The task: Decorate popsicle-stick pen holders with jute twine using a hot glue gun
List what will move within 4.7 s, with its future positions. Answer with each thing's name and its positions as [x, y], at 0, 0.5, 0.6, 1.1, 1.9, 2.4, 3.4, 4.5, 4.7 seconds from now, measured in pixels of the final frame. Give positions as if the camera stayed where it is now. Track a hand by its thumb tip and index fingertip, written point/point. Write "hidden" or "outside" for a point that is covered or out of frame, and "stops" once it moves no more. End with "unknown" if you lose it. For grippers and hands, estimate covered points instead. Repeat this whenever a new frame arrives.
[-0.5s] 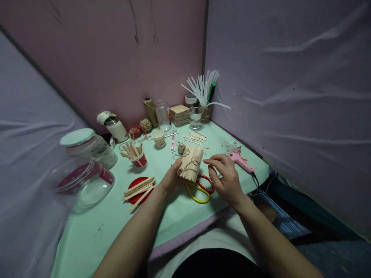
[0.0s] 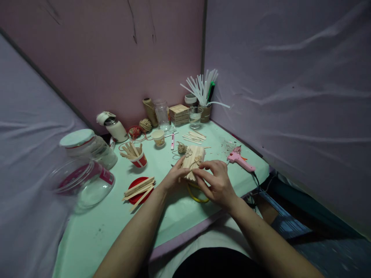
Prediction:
popsicle-stick pen holder with twine: [193, 161] [190, 160] [187, 157] [179, 156] [177, 159] [178, 153] stops
pink hot glue gun: [239, 160] [239, 160] [239, 160] [235, 159] [237, 156] [227, 158] [200, 173] stops
left hand: [191, 169]/[192, 155] [191, 170]/[186, 152] [190, 169]/[183, 150] [172, 160]/[182, 153] [168, 155]/[182, 153] [185, 165]/[169, 144] [188, 165]/[163, 144] stops
right hand: [198, 174]/[193, 171] [207, 169]/[202, 163] [217, 162]/[214, 154] [235, 163]/[241, 157] [236, 157]/[239, 156] [231, 164]/[223, 165] [209, 178]/[202, 178] [210, 177]/[203, 176] [210, 177]/[201, 173]

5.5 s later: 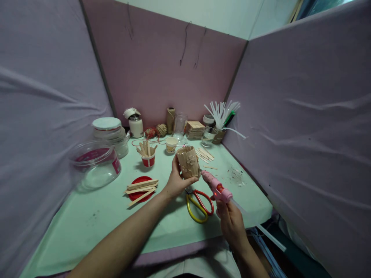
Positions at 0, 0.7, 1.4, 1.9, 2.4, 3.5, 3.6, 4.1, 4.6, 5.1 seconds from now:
popsicle-stick pen holder with twine: [188, 162] [188, 163] [188, 162] [189, 162] [191, 167] [194, 170] [194, 171] stops
pink hot glue gun: [217, 187] [217, 187] [220, 186] [245, 178] [242, 189] [245, 191] stops
left hand: [198, 179]/[178, 151] [198, 179]/[178, 151] [198, 179]/[178, 152] [194, 174]/[185, 154] [190, 172]/[193, 163] [195, 178]/[196, 167] [195, 178]/[196, 166] [196, 183]/[196, 164] stops
right hand: [218, 196]/[209, 195] [218, 197]/[210, 196] [220, 197]/[211, 195] [243, 184]/[239, 184] [239, 188]/[239, 179] [204, 179]/[196, 171] [208, 178]/[200, 167] [204, 184]/[198, 178] [204, 185]/[198, 178] [206, 184]/[200, 176]

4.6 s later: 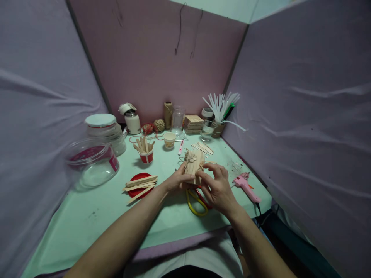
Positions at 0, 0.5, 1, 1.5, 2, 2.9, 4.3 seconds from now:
left hand: [196, 177]/[195, 160] [196, 177]/[194, 159] [189, 167]/[195, 161] [184, 167]/[193, 163] [184, 167]/[191, 162] [194, 175]/[194, 160] [196, 176]/[191, 160]
right hand: [203, 180]/[197, 173] [205, 178]/[199, 171] [209, 174]/[204, 164] [206, 170]/[204, 167] [199, 169]/[199, 169] [202, 168]/[201, 172] [242, 181]/[245, 181]

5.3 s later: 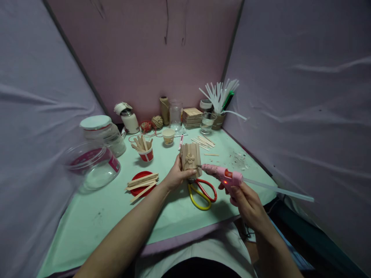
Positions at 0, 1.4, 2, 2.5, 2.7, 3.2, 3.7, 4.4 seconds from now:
pink hot glue gun: [224, 175] [223, 175] [223, 175] [242, 164] [244, 169] [247, 171] stops
right hand: [230, 183]/[221, 188] [229, 185]/[225, 194] [228, 184]/[222, 192] [241, 168]/[241, 166] [243, 171]/[248, 166] [201, 165]/[201, 166] [201, 164]/[200, 166] [203, 159]/[204, 159]

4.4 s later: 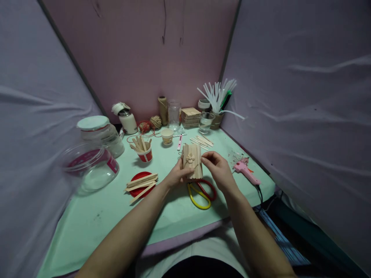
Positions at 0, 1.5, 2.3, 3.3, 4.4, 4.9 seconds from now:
popsicle-stick pen holder with twine: [192, 161] [182, 153] [186, 157] [207, 154] stops
left hand: [196, 169]/[191, 155] [184, 157]/[183, 150] [188, 160]/[183, 150] [139, 166]/[141, 174] [135, 148]/[132, 153] [130, 142]/[131, 143]
right hand: [202, 159]/[203, 159] [217, 138]/[215, 144] [185, 169]/[186, 145] [213, 168]/[224, 149] [239, 176]/[242, 174] [239, 177]/[242, 174]

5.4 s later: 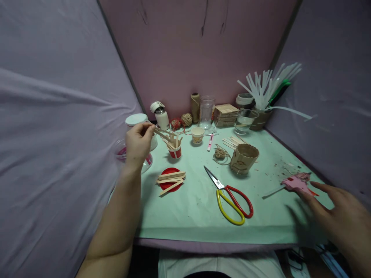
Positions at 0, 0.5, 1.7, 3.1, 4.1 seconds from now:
scissors with red and yellow handles: [227, 195] [227, 195] [225, 188] [227, 205] [230, 211]
wooden popsicle sticks: [163, 134] [211, 189] [210, 189] [215, 197] [216, 200]
left hand: [155, 125]/[155, 126] [209, 170]/[205, 172] [214, 176]/[211, 178] [219, 180]/[213, 186] [222, 183]/[215, 190]
right hand: [301, 189]/[303, 185] [217, 191]/[216, 199] [234, 196]/[235, 194] [222, 218]/[229, 215] [224, 211]/[232, 221]

